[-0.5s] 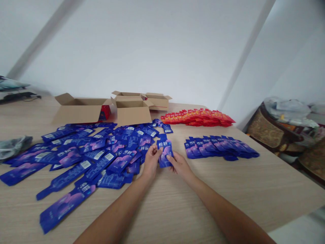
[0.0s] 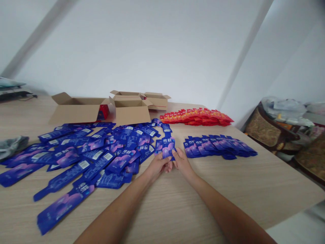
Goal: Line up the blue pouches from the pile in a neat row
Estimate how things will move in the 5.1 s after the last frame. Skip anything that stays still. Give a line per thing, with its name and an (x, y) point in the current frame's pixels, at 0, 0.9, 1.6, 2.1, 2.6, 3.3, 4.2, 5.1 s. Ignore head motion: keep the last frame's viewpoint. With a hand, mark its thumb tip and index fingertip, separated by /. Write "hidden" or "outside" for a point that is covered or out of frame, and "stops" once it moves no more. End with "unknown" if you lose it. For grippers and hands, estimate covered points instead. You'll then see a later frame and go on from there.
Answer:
blue pouch: (172, 148) (181, 145) (181, 149) stops
blue pouch: (160, 147) (162, 147) (162, 162) (168, 150) (186, 143) hidden hidden (187, 149)
blue pouch: (167, 127) (167, 127) (167, 127) (167, 127) (167, 127) (167, 127) (163, 141) (195, 140)
left hand: (174, 158)/(172, 162) (165, 161)/(165, 150) (161, 151)/(163, 151) (176, 160)/(175, 163) (169, 152)/(167, 163) (165, 152)/(164, 161) (163, 149)/(165, 157) (167, 151)/(165, 167)

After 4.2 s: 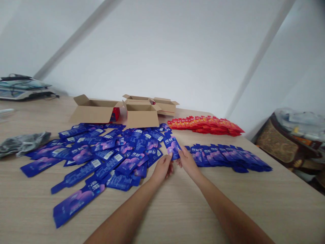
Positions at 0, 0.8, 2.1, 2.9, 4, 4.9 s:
blue pouch: (172, 146) (205, 148) (204, 152) hidden hidden hidden
blue pouch: (154, 157) (154, 157) (159, 154) (179, 153) hidden (213, 152)
left hand: (172, 155)/(173, 163) (176, 157)/(173, 173) (159, 152)/(159, 149) (171, 149)/(176, 158) (165, 150)/(163, 158) (162, 157)/(162, 154)
right hand: (179, 150)/(175, 152) (211, 151)/(207, 153) (188, 160)/(185, 150) (184, 155)/(182, 160) unknown

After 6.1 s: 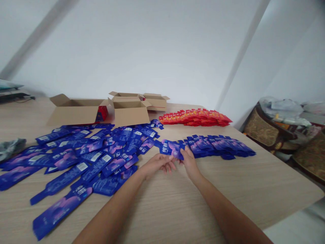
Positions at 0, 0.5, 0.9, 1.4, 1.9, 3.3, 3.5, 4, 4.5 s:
blue pouch: (170, 148) (196, 136) (209, 143) (207, 143) hidden hidden hidden hidden hidden
blue pouch: (145, 146) (145, 146) (145, 146) (149, 143) (162, 158) (215, 135) (216, 140) (214, 141) hidden
left hand: (172, 156)/(173, 165) (162, 147)/(161, 157) (151, 146)/(152, 153) (147, 154)/(148, 146) (153, 155)/(160, 155) (175, 161)/(172, 174) stops
right hand: (180, 148)/(181, 152) (202, 139)/(203, 145) (212, 144)/(213, 144) unknown

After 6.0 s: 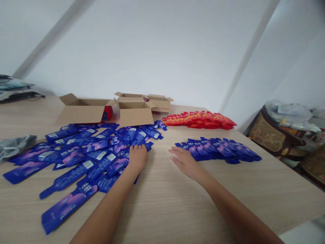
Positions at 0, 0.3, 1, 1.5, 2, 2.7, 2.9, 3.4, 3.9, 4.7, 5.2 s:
blue pouch: (146, 147) (145, 148) (174, 146) (174, 145) (210, 148) (208, 147) hidden hidden hidden hidden hidden
blue pouch: (133, 173) (133, 173) (133, 173) (133, 173) (133, 173) (134, 175) (138, 168) (153, 149) (162, 158) (170, 148) (166, 155)
left hand: (146, 153)/(144, 149) (144, 150)/(144, 151) (174, 153)/(173, 155) (178, 157)/(175, 159) (171, 156)/(172, 161) (131, 195)/(134, 171) (137, 176)/(140, 160) (153, 144)/(156, 139) (159, 137)/(163, 143) (173, 154)/(168, 167) (167, 157)/(164, 168)
right hand: (173, 158)/(169, 152) (168, 165)/(163, 162) (173, 157)/(172, 159) (179, 151)/(180, 159) (214, 145)/(215, 153) (190, 149)/(188, 151) (173, 157)/(171, 158) (168, 162)/(164, 160) (167, 158)/(165, 163) (175, 153)/(176, 159) (169, 167)/(165, 158)

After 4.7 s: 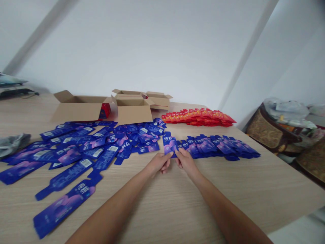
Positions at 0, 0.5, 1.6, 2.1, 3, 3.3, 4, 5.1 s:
blue pouch: (170, 146) (165, 153) (178, 147) (180, 145) (180, 145) (180, 145) (180, 145) hidden
blue pouch: (149, 148) (149, 148) (149, 148) (151, 147) (165, 159) (162, 171) (167, 154) (178, 142)
left hand: (173, 152)/(168, 164) (167, 154)/(164, 166) (163, 155)/(166, 158) (153, 151)/(150, 145) (168, 151)/(163, 158) (173, 159)/(170, 160) (164, 158)/(173, 157) (178, 154)/(179, 146)
right hand: (174, 150)/(176, 157) (169, 165)/(165, 155) (174, 157)/(174, 150) (175, 157)/(176, 151) (172, 152)/(171, 155) (171, 154)/(171, 164) (177, 152)/(175, 157) (182, 157)/(178, 145)

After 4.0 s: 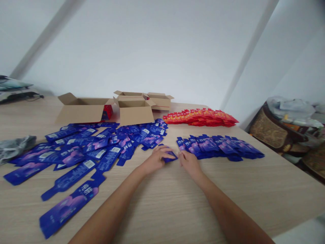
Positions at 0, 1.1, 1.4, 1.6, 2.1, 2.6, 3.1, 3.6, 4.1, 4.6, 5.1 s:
blue pouch: (169, 155) (180, 143) (181, 144) (178, 144) (178, 144) (178, 144) (178, 144) hidden hidden hidden hidden
blue pouch: hidden hidden hidden (148, 141) (148, 148) (167, 153) (168, 165) (166, 150) (169, 146) (176, 147) (170, 149)
blue pouch: (152, 141) (152, 141) (152, 141) (157, 139) (158, 143) (155, 145) (155, 145) (155, 145) (155, 145) (158, 144) (158, 145)
left hand: (166, 159)/(175, 158) (180, 155)/(180, 146) (180, 155)/(180, 145) (162, 147)/(162, 138) (148, 147)/(153, 142) (163, 154)/(169, 155) (164, 153)/(166, 155) (169, 152)/(166, 152) (172, 155)/(169, 157) (156, 150)/(156, 146) (156, 152)/(154, 145)
right hand: (179, 153)/(177, 158) (184, 157)/(179, 145) (184, 157)/(180, 148) (185, 157)/(180, 148) (177, 159)/(170, 150) (179, 150)/(174, 153) (178, 153)/(176, 151) (169, 157)/(167, 164) (171, 155)/(172, 161) (179, 151)/(181, 159) (176, 156)/(174, 149)

